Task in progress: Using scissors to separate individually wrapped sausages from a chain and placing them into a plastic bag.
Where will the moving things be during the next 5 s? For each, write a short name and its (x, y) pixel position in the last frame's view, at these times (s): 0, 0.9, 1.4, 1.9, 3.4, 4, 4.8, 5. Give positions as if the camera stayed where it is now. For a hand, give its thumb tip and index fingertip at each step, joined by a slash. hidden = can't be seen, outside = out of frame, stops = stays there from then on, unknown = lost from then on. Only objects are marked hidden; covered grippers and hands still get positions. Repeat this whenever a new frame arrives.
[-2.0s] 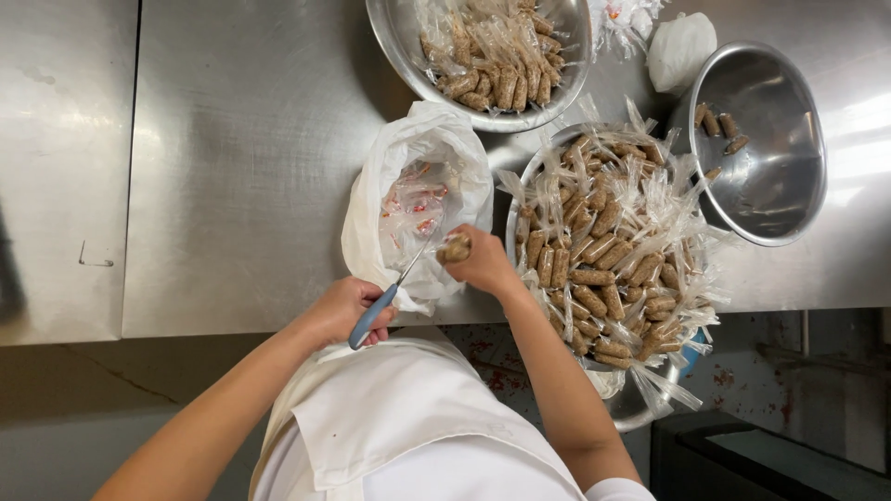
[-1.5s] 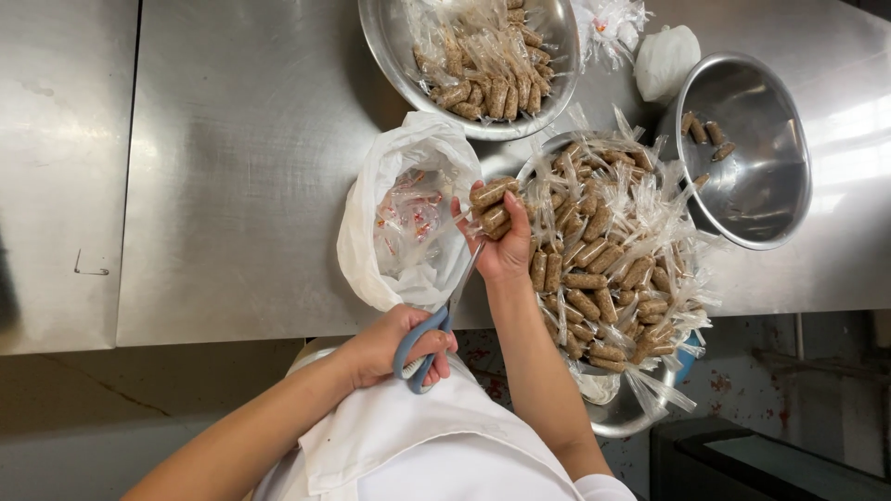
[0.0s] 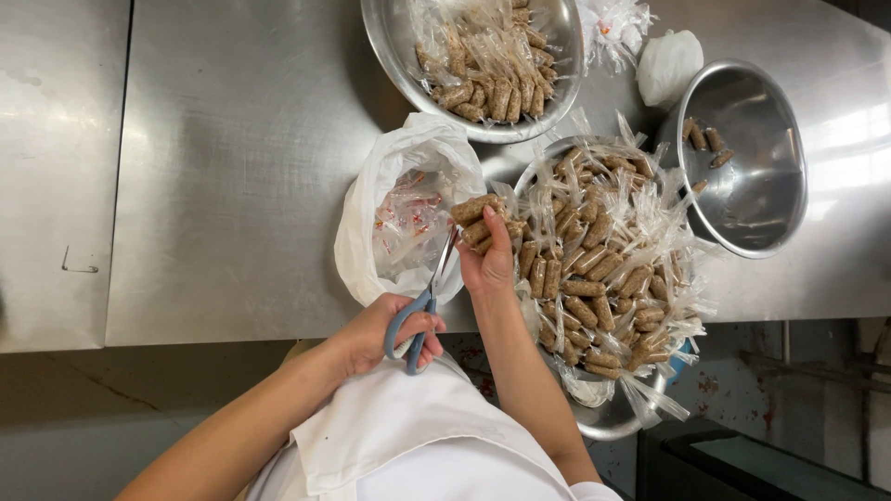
blue-handled scissors: (429, 294) (401, 292) (413, 289) (431, 286) (434, 281) (428, 266) (419, 306) (400, 306)
bunch of wrapped sausages: (482, 223) (560, 232) (713, 173) stops
bunch of wrapped sausages: hidden hidden hidden (767, 298) (753, 284) (703, 252) (497, 239) (477, 246)
left hand: (440, 316)/(440, 330) (414, 309)/(414, 322) (426, 303)/(426, 314) (440, 304)/(438, 313) (448, 299)/(444, 308) (442, 287)/(440, 296) (419, 341)/(401, 337) (404, 340)/(383, 339)
right hand: (486, 207)/(489, 208) (582, 220)/(597, 206) (643, 270)/(653, 278) (737, 287)/(787, 277) (723, 289)/(739, 265) (683, 258)/(704, 241) (483, 261)/(490, 223) (471, 270)/(469, 234)

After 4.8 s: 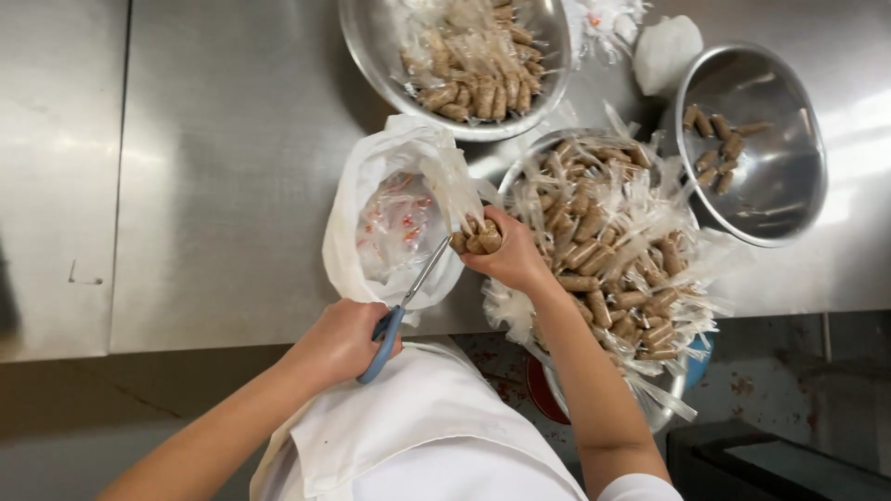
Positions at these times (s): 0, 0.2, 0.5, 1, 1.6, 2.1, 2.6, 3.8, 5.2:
blue-handled scissors: (401, 308) (384, 308) (384, 315) (388, 314) (378, 315) (401, 300) (423, 301) (416, 298) (404, 295)
bunch of wrapped sausages: (477, 238) (459, 245) (454, 253) (449, 260) (447, 266) (489, 200) (487, 206) (479, 219) (477, 228)
left hand: (401, 342)/(385, 339) (388, 342)/(368, 342) (384, 346)/(368, 345) (382, 349)/(371, 346) (372, 346)/(370, 344) (410, 330)/(410, 349) (434, 330)/(430, 342) (426, 321)/(423, 339) (413, 316)/(417, 329)
right hand: (464, 260)/(470, 222) (452, 270)/(449, 234) (446, 278)/(440, 244) (454, 276)/(440, 248) (458, 274)/(444, 250) (482, 196)/(489, 190) (475, 195)/(482, 178) (464, 200)/(472, 210) (464, 214)/(469, 213)

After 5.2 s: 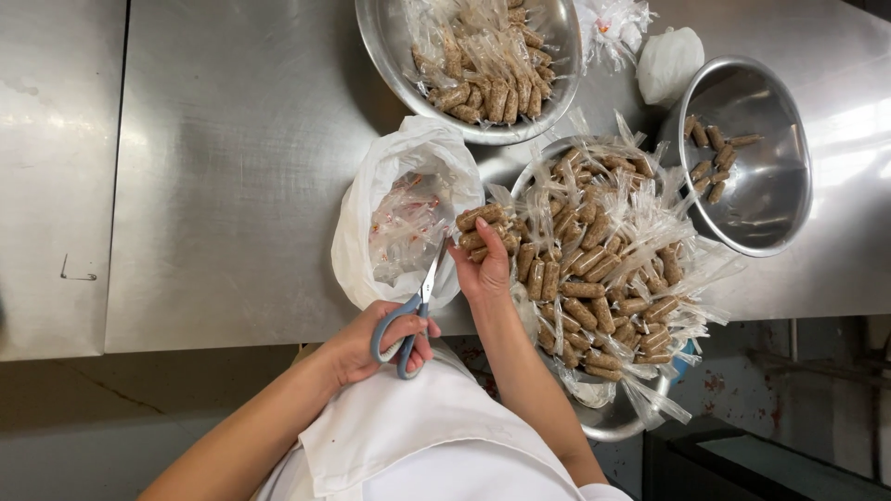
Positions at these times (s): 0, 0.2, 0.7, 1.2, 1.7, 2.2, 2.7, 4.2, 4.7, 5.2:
blue-handled scissors: (420, 301) (423, 297) (421, 292) (332, 191) (246, 190) (413, 198) (374, 154) (478, 267) stops
white plastic bag: (405, 218) (405, 218) (405, 218) (405, 218) (377, 214) (397, 238) (385, 215) (381, 206) stops
bunch of wrapped sausages: (486, 232) (482, 234) (546, 222) (743, 150) hidden hidden hidden hidden hidden hidden
bunch of wrapped sausages: hidden hidden hidden hidden hidden hidden hidden (691, 311) (679, 263) (664, 299)
left hand: (430, 322)/(432, 335) (431, 319)/(435, 331) (428, 307)/(431, 319) (362, 215)/(320, 187) (276, 224)/(248, 192) (393, 219)/(404, 177) (354, 181)/(365, 144) (467, 298)/(479, 257) stops
right hand: (477, 220)/(480, 218) (472, 222)/(478, 229) (546, 197)/(559, 200) (492, 262)/(514, 251) (484, 246)/(496, 227) (371, 307)/(367, 303) (405, 261)/(423, 233) (684, 323)/(696, 302) (672, 271)/(681, 261) (662, 315)/(662, 295)

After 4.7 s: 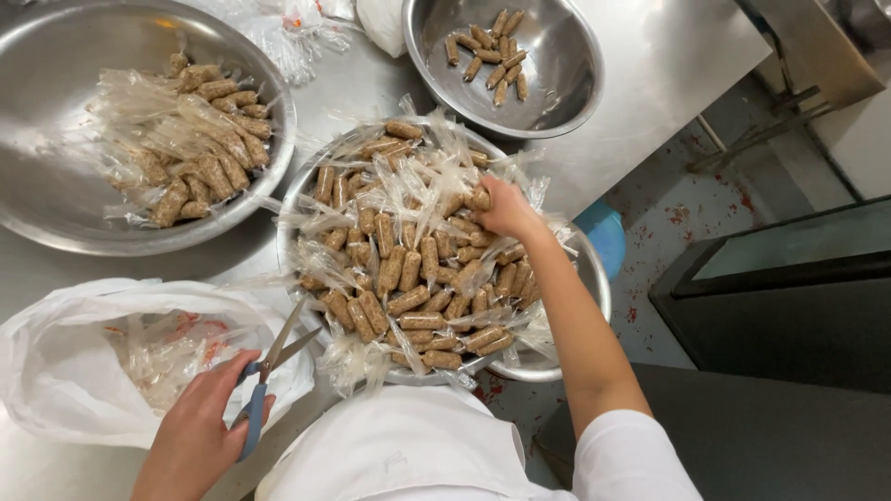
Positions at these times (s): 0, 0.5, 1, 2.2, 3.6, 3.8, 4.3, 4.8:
blue-handled scissors: (265, 370) (265, 369) (262, 385) (133, 492) (156, 466) (162, 465) (159, 463) (106, 480)
bunch of wrapped sausages: (477, 198) (489, 240) (493, 221) (338, 276) (217, 349) (220, 356) (219, 363) (199, 347)
left hand: (266, 404)/(254, 351) (269, 403)/(257, 354) (265, 417)/(251, 370) outside outside outside outside outside
right hand: (476, 209)/(478, 194) (497, 254)/(483, 237) (480, 254)/(478, 214) (299, 320)/(300, 275) (226, 373)/(200, 345) (231, 372)/(203, 348) (235, 375)/(204, 359) (187, 377)/(182, 352)

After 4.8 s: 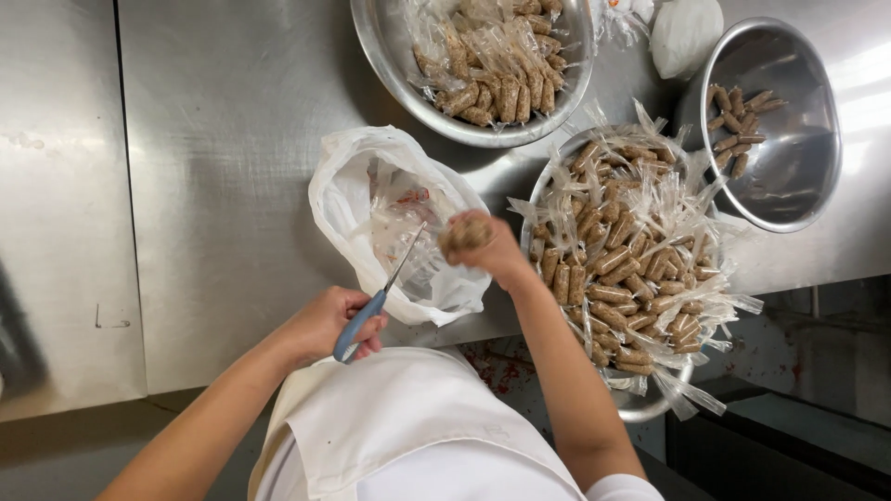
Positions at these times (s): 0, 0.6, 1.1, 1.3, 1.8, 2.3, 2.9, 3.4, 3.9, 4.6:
blue-handled scissors: (380, 296) (445, 310) (438, 304) (437, 317) (437, 317) (430, 306) (420, 307) (400, 296) (309, 225) (249, 209)
white plastic bag: (397, 225) (397, 225) (397, 225) (397, 225) (397, 225) (397, 225) (397, 225) (397, 225) (397, 225) (389, 250)
bunch of wrapped sausages: (466, 237) (502, 206) (495, 216) (495, 223) (489, 228) (491, 230) (489, 231) (570, 212) (771, 145) hidden
left hand: (387, 326)/(386, 330) (458, 332)/(454, 349) (450, 326)/(448, 345) (449, 341)/(449, 358) (447, 344)/(446, 359) (441, 329)/(443, 347) (430, 327)/(433, 341) (413, 312)/(414, 325) (348, 240)/(307, 221) (283, 239)/(248, 209)
right hand: (453, 255)/(462, 235) (500, 197)/(499, 185) (490, 208)/(494, 199) (486, 213)/(492, 204) (482, 217)/(487, 208) (485, 219)/(492, 216) (479, 223)/(491, 219) (555, 203)/(574, 211) (462, 194)/(482, 166) (456, 236)/(453, 223)

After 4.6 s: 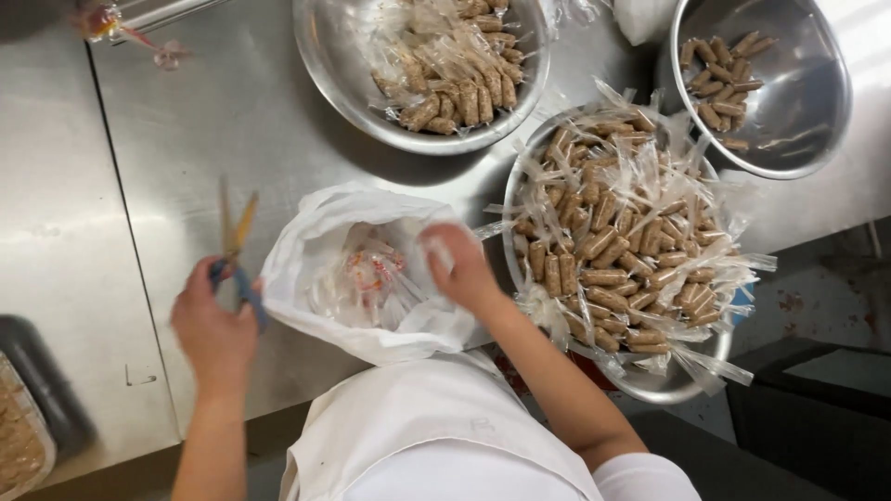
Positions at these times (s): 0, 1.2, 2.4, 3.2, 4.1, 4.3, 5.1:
blue-handled scissors: (231, 262) (374, 267) (397, 291) (393, 344) (395, 333) (392, 333) (384, 340)
white plastic bag: (370, 276) (383, 256) stops
bunch of wrapped sausages: hidden (691, 227) (614, 219) (456, 265) (437, 258) stops
left hand: (268, 284)/(231, 262) (368, 297)/(369, 256) (410, 322)/(389, 284) (399, 375)/(388, 373) (401, 367)/(390, 364) (402, 365)/(397, 367) (391, 367)/(392, 372)
right hand: (430, 251)/(425, 239) (669, 234)/(681, 217) (608, 238)/(630, 213) (451, 295)/(444, 256) (449, 268)/(438, 246) (447, 266)/(440, 253) (440, 254)/(433, 244)

